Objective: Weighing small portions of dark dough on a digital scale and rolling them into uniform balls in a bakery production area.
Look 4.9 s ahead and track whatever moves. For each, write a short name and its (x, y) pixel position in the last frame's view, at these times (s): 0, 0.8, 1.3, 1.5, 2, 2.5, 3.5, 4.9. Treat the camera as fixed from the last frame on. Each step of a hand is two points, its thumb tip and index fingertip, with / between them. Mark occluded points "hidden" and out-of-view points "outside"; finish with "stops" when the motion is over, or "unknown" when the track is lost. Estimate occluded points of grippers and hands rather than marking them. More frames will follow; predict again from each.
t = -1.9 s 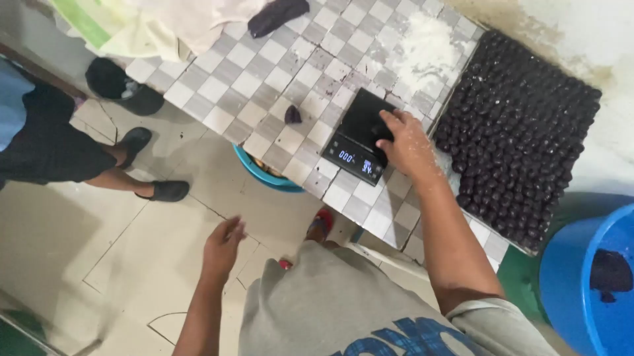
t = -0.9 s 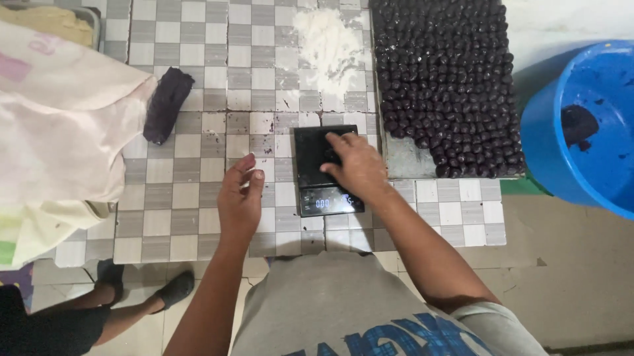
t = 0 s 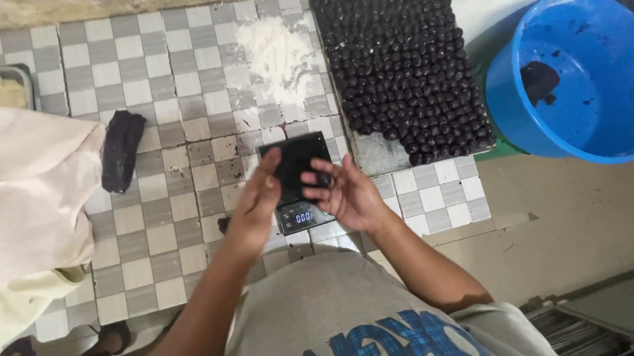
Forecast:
small dark dough lump: (224, 225) (252, 215) (262, 221) (235, 217) (229, 206) (248, 213) (249, 216) (252, 218)
dark dough ball: hidden hidden (297, 196) (304, 169) (306, 172) (303, 172) (306, 178) hidden
left hand: (273, 182)/(278, 149) (255, 221)/(248, 208) (272, 221)/(266, 216) (244, 216)/(241, 214) (237, 210)/(234, 203) (258, 222)/(238, 218) (255, 224)/(246, 210) (271, 186)/(329, 177)
right hand: (348, 155)/(312, 161) (293, 206)/(286, 174) (293, 203)/(284, 191) (320, 179)/(297, 160) (341, 155)/(332, 138) (301, 184)/(297, 171) (322, 168)/(318, 155) (359, 208)/(325, 170)

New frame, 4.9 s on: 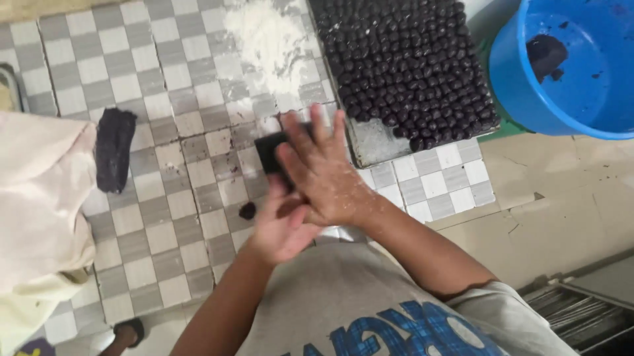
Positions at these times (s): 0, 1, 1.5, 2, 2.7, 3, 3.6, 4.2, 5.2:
small dark dough lump: (248, 211) (248, 211) (248, 211) (248, 211) (248, 206) (256, 207) (209, 212) (225, 204) (247, 200)
dark dough ball: hidden hidden hidden hidden hidden hidden (303, 162) (298, 173) (278, 189)
left hand: (261, 176)/(322, 165) (274, 191)/(269, 164) (245, 197)/(239, 173) (257, 226)/(234, 191) (258, 214)/(249, 199) (258, 213)/(255, 203) (219, 214)/(213, 205) (226, 204)/(225, 194) (259, 194)/(261, 195)
right hand: (352, 198)/(314, 159) (395, 145)/(415, 113) (392, 140)/(402, 111) (387, 141)/(413, 101) (334, 139)/(360, 90) (252, 221)/(244, 199) (301, 167)/(295, 150) (326, 152)/(324, 138) (269, 194)/(258, 176)

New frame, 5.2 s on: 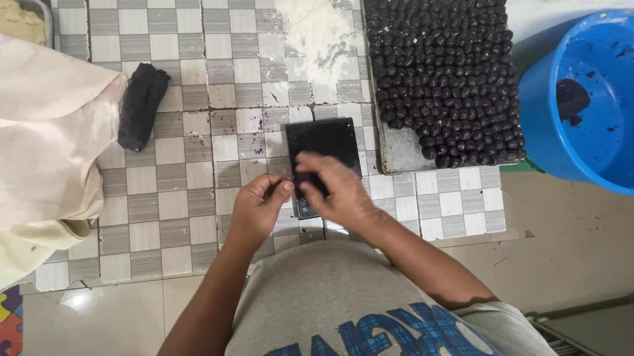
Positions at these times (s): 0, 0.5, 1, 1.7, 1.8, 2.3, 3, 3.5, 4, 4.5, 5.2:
small dark dough lump: (276, 186) (261, 192) (251, 188) (263, 195) (270, 198) (255, 198) (262, 204) stops
dark dough ball: (308, 180) (336, 150) (336, 150) (287, 195) (299, 188) (325, 143) (318, 153) (320, 229) (380, 195) (437, 156) hidden
left hand: (290, 181)/(291, 184) (266, 198)/(258, 192) (238, 200)/(237, 191) (268, 203)/(264, 198) (269, 202)/(264, 198) (257, 207)/(250, 201) (250, 196)/(252, 176) (274, 209)/(334, 160) (342, 175)/(390, 162) (353, 199)/(350, 171) (243, 213)/(235, 198)
right hand: (304, 184)/(297, 163) (365, 143)/(364, 130) (347, 153)/(351, 133) (269, 199)/(268, 189) (286, 187)/(280, 180) (353, 145)/(351, 139) (317, 167)/(312, 151) (316, 239)/(319, 160) (385, 180)/(374, 173) (432, 179)/(439, 150) (429, 155)/(455, 129)

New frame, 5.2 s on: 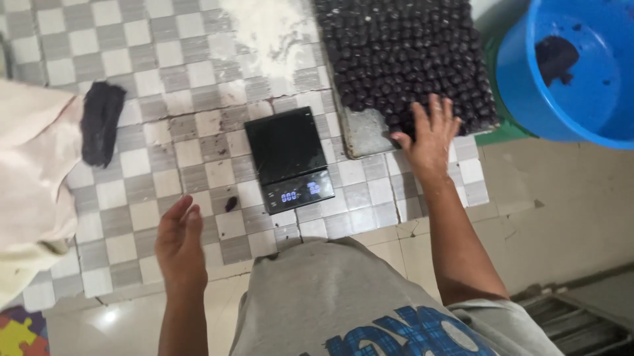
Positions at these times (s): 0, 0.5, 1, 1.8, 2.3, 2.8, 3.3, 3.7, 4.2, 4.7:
dark dough log: (101, 124) (101, 124) (101, 124) (189, 146) (243, 78) (153, 140) (130, 126) (174, 153) (161, 158) (210, 53)
small dark dough lump: (231, 204) (242, 193) (285, 129) (338, 153) (355, 150) hidden hidden hidden hidden hidden
left hand: (199, 215)/(191, 201) (245, 200)/(243, 191) (198, 210)/(177, 191) (203, 146)/(184, 125) (259, 87)/(245, 62) (122, 160)/(61, 129) (78, 274)/(51, 259) (128, 199)/(99, 167) (127, 202)/(105, 180) (114, 217)/(110, 204)
right hand: (393, 134)/(416, 105) (284, 184)/(286, 150) (277, 136)/(267, 121) (337, 156)/(329, 148) (353, 153)/(343, 142) (170, 156)/(149, 127) (110, 125)/(134, 101) (211, 162)/(199, 140) (127, 187)/(134, 152) (184, 61)/(210, 45)

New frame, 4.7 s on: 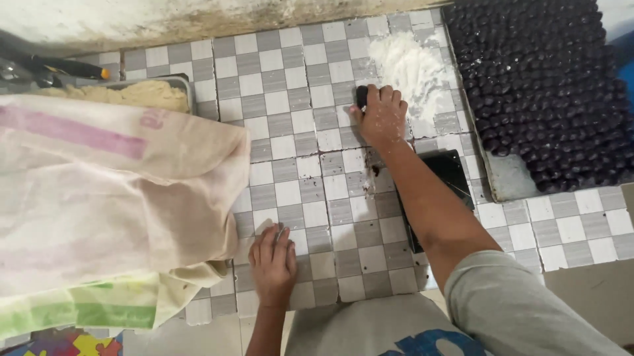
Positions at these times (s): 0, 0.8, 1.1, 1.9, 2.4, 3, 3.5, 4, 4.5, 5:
black digital scale: (441, 198) (441, 198) (457, 194) stops
dark dough log: (376, 99) (360, 188) (360, 188) (354, 148) (358, 181) (353, 182) (350, 196) (345, 190) (346, 205) (350, 216)
left hand: (289, 244)/(287, 232) (292, 247)/(291, 234) (293, 245)/(292, 232) (291, 245)/(289, 230) (290, 243)/(287, 228) (291, 241)/(283, 225) (292, 245)/(281, 225) (350, 197)/(335, 163) (347, 216)/(324, 186) (347, 239)/(323, 209)
right hand: (351, 106)/(373, 91) (371, 224)/(367, 194) (428, 201)/(413, 161) (331, 113)/(351, 75) (399, 89)/(434, 68) (330, 186)/(340, 157) (322, 225)/(329, 188) (334, 188)/(343, 155) (346, 213)/(348, 180) (351, 243)/(350, 204)

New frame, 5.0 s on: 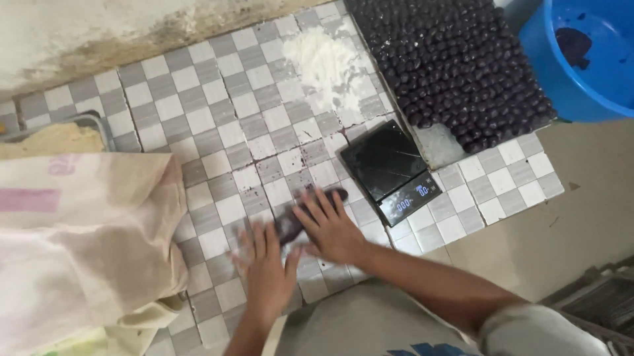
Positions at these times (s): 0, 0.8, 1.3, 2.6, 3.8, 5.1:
black digital scale: (390, 172) (390, 172) (391, 173) (414, 181) stops
dark dough log: (297, 219) (266, 183) (287, 214) (300, 236) (293, 236) (320, 239)
dark dough piece: hidden hidden hidden (364, 230) (409, 159) (409, 159)
left hand: (296, 242)/(268, 218) (247, 162)/(217, 150) (343, 219)/(330, 182) (353, 245)/(343, 237) (345, 244)/(330, 230) (386, 221)/(381, 219)
right hand: (301, 245)/(291, 206) (260, 181)/(259, 141) (405, 184)/(427, 151) (355, 238)/(349, 232) (401, 198)/(388, 191) (400, 222)/(392, 199)

